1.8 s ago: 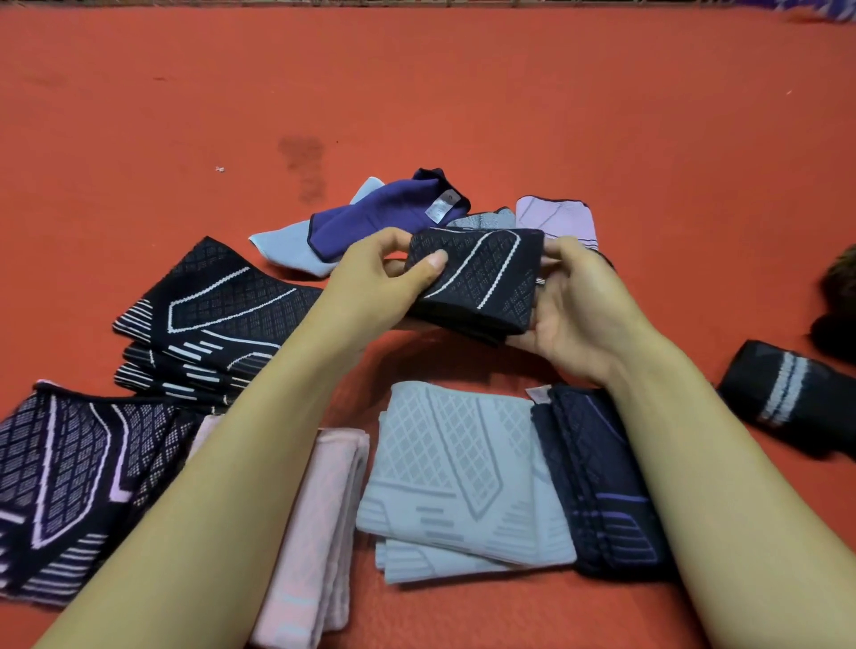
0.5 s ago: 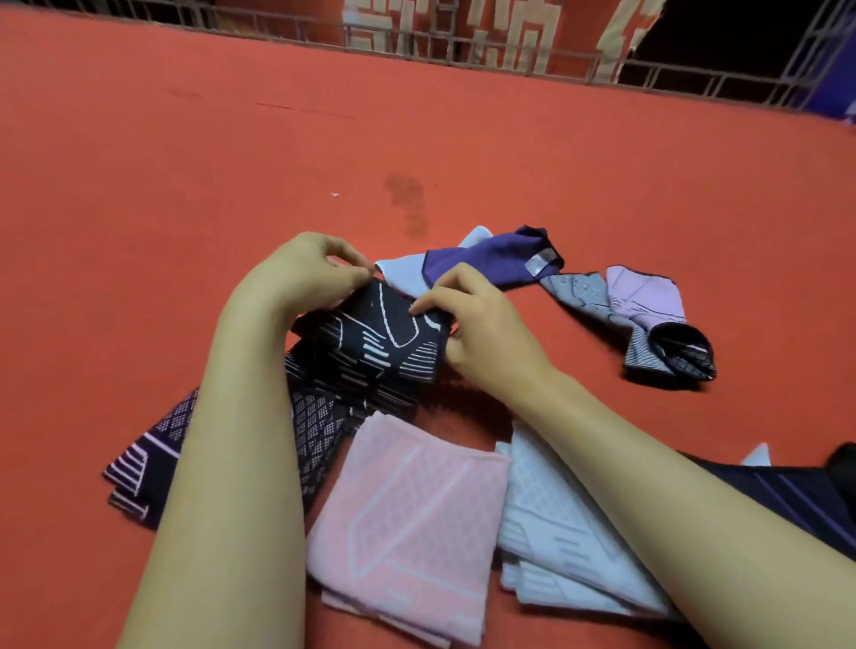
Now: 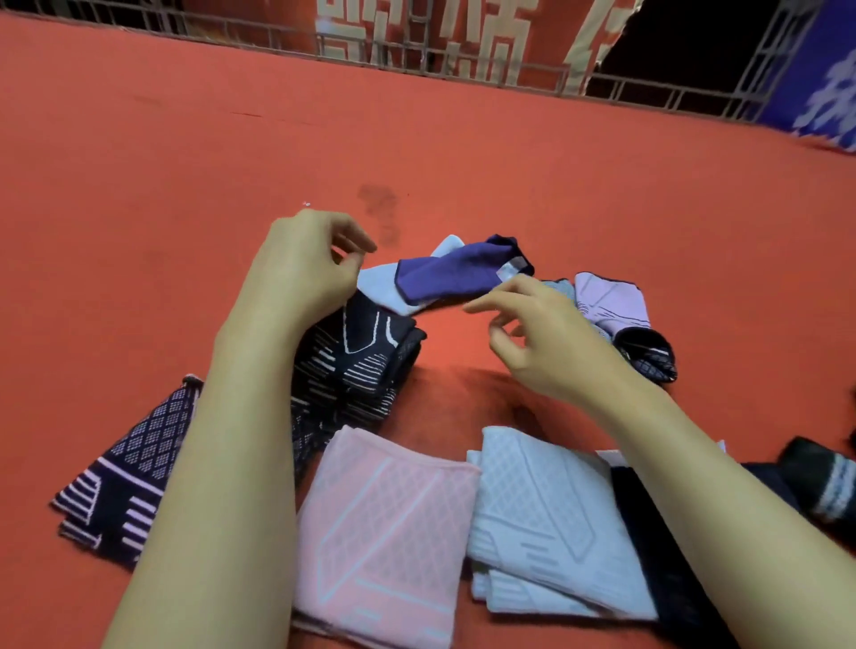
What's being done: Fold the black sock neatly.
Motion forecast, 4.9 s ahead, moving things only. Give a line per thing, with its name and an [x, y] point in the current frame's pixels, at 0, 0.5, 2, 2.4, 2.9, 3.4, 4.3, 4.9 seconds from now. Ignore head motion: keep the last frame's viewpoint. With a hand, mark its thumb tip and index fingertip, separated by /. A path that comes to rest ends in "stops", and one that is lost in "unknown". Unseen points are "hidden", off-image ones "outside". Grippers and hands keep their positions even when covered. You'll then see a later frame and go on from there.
black sock with white pattern and gray lining: [562, 289] [584, 311] [542, 360] [533, 345] [541, 349] [537, 354] [580, 365] [576, 327]
left hand: [352, 253]/[373, 251] [491, 346]/[510, 352] [550, 333]/[538, 341] [547, 304]/[562, 324] [527, 342]/[518, 334] [496, 348]/[521, 345] [525, 305]/[526, 344] [543, 290]/[538, 303]
right hand: [497, 328]/[464, 310] [585, 362]/[600, 340] [531, 355]/[540, 354] [569, 349]/[540, 337] [579, 361]/[538, 332] [542, 369]/[522, 356] [627, 350]/[559, 333] [591, 310]/[565, 298]

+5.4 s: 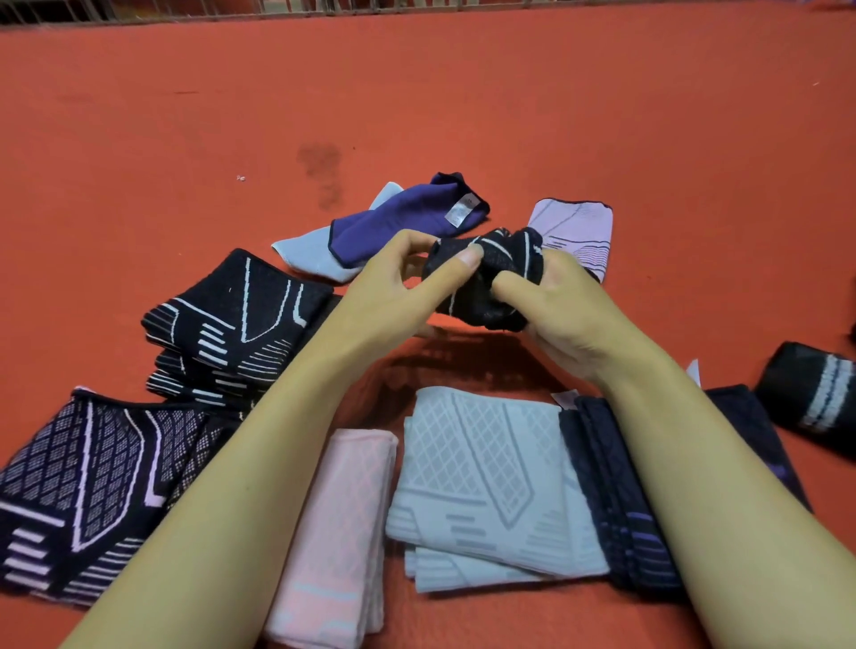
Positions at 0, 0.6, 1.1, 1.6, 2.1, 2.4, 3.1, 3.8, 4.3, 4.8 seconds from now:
black sock with white pattern and gray lining: [487, 274] [497, 255] [495, 255] [496, 248] [497, 254] [477, 254] [492, 234] [462, 255] [478, 274] [481, 274]
left hand: [475, 250]/[456, 253] [426, 267]/[439, 265] [416, 283]/[440, 269] [393, 221]/[395, 243] [448, 220]/[426, 288] [375, 197]/[411, 223] [409, 208]/[404, 205] [365, 205]/[381, 203] [385, 201]/[413, 214] [438, 264]/[459, 247]
right hand: [490, 285]/[483, 290] [508, 252]/[483, 232] [525, 198]/[506, 224] [529, 208]/[529, 244] [546, 189]/[523, 233] [572, 187]/[549, 251] [609, 209]/[618, 200] [537, 230]/[518, 250] [492, 253]/[481, 259] [503, 257]/[492, 221]

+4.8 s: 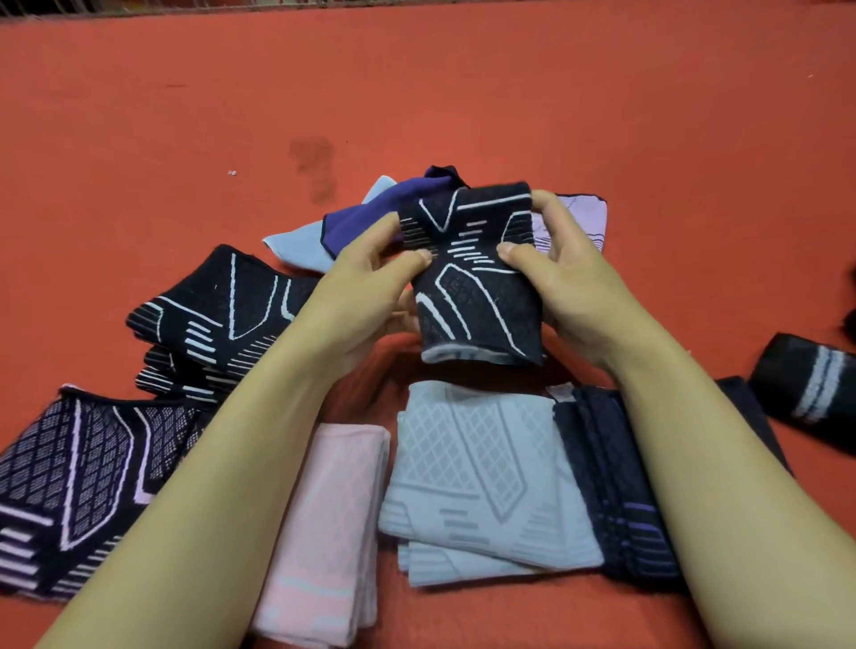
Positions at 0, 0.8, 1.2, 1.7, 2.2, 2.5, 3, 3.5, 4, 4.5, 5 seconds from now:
black sock with white pattern and gray lining: [473, 268] [460, 268] [486, 248] [475, 255] [465, 244] [443, 217] [279, 253] [239, 295] [248, 309] [209, 297] [209, 297]
black sock with pink pattern and lilac lining: [583, 219] [583, 219] [583, 219] [583, 219] [583, 219] [583, 219] [583, 219] [583, 219] [583, 219] [547, 245] [450, 282]
left hand: [430, 258]/[451, 240] [436, 253]/[398, 223] [422, 259]/[438, 239] [418, 280]/[410, 282] [429, 248]/[439, 234] [400, 237]/[389, 198] [257, 238]/[277, 232] [221, 232]/[253, 227] [226, 245]/[275, 243] [451, 289]/[457, 274] [419, 272]/[432, 261]
right hand: [495, 250]/[484, 214] [504, 223]/[469, 269] [501, 252]/[495, 254] [508, 242]/[501, 239] [506, 219]/[509, 191] [465, 269]/[457, 252] [392, 287]/[352, 237] [378, 348]/[329, 300] [417, 287]/[384, 270] [548, 284]/[532, 268] [481, 267]/[466, 240]

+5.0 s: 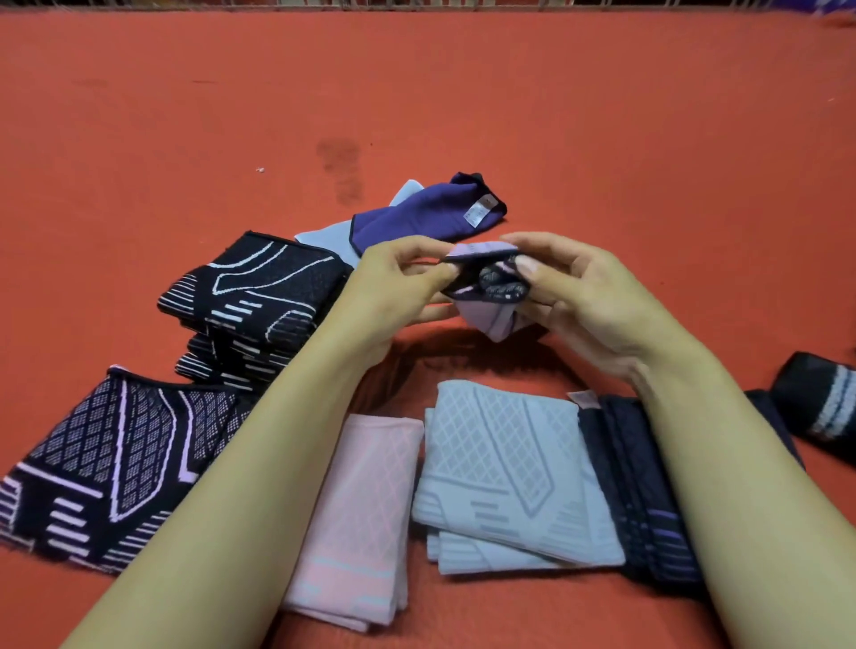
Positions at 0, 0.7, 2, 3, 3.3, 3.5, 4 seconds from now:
black sock with pink pattern and lilac lining: [487, 285] [488, 289] [506, 278] [512, 274] [552, 292] [505, 285] [507, 267]
left hand: [451, 274]/[464, 265] [477, 272]/[496, 254] [493, 288]/[475, 263] [501, 223]/[496, 261] [522, 247]/[507, 269] [487, 262]/[480, 267] [469, 246]/[478, 261]
right hand: [513, 272]/[501, 246] [509, 284]/[487, 263] [511, 271]/[487, 247] [506, 294]/[474, 245] [578, 249]/[490, 246] [510, 254]/[449, 261] [525, 257]/[482, 249]

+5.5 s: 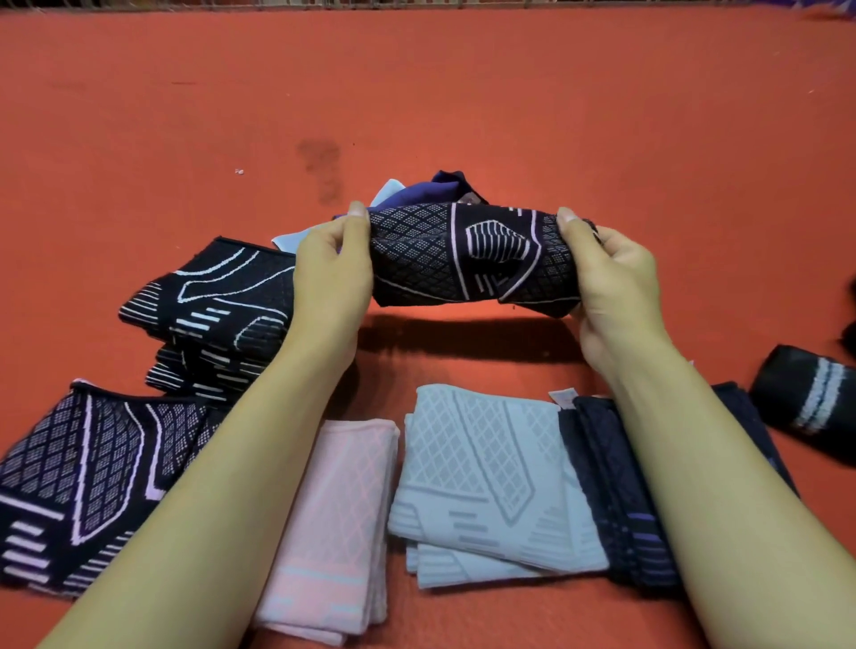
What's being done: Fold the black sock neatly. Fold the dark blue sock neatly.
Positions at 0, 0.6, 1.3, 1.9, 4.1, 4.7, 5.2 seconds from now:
black sock with pink pattern and lilac lining: [471, 254] [484, 251] [462, 295] [500, 307] [87, 437] [110, 475] [110, 475]
left hand: [356, 200]/[361, 264] [393, 194]/[403, 211] [404, 204]/[430, 211] [455, 269]/[468, 257] [39, 392]/[64, 371] [107, 351]/[126, 360] [233, 239]/[228, 263]
right hand: [554, 209]/[547, 231] [590, 214]/[603, 214] [511, 244]/[499, 260] [516, 235]/[500, 257] [207, 380]/[104, 372] [216, 366]/[127, 354] [499, 287]/[462, 288]

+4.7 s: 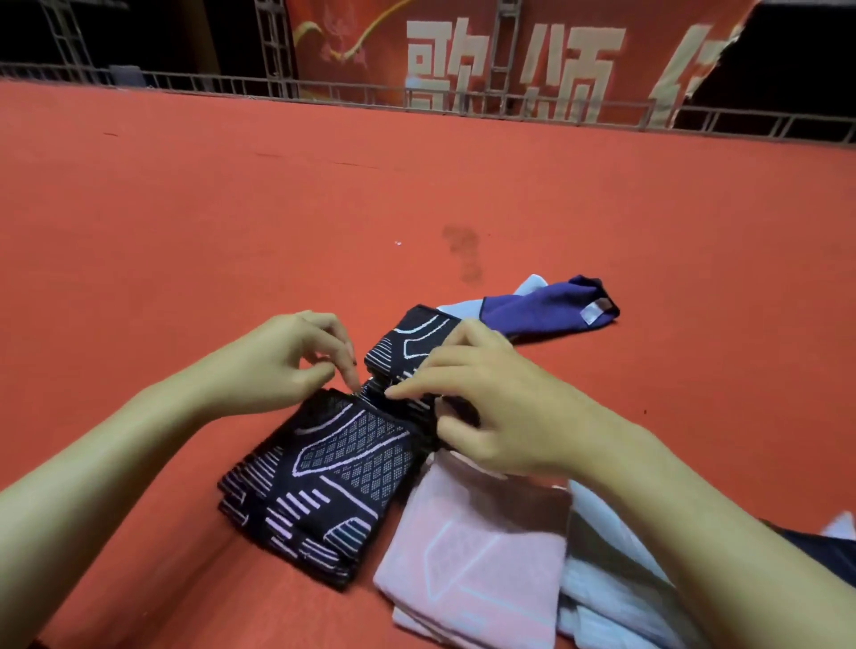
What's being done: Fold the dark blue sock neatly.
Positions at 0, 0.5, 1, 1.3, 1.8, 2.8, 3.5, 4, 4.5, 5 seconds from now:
dark blue sock with purple lining: [548, 310] [548, 310] [566, 309] [605, 297] [636, 352] [630, 377] [679, 369] [656, 359] [661, 363] [651, 368]
left hand: [347, 374]/[352, 383] [447, 311]/[435, 327] [520, 340]/[503, 307] [606, 268]/[599, 286] [625, 336]/[640, 337] [636, 355]/[627, 337] [636, 361]/[680, 350] [659, 323]/[686, 336] [684, 380]/[681, 369] [619, 350]/[620, 358]
right hand: [448, 408]/[392, 384] [647, 392]/[614, 386] [648, 395]/[621, 395] [672, 355]/[662, 355] [694, 341]/[679, 350] [657, 364]/[677, 336] [689, 370]/[649, 361] [695, 357]/[679, 332] [688, 381]/[665, 344] [664, 375]/[629, 353]

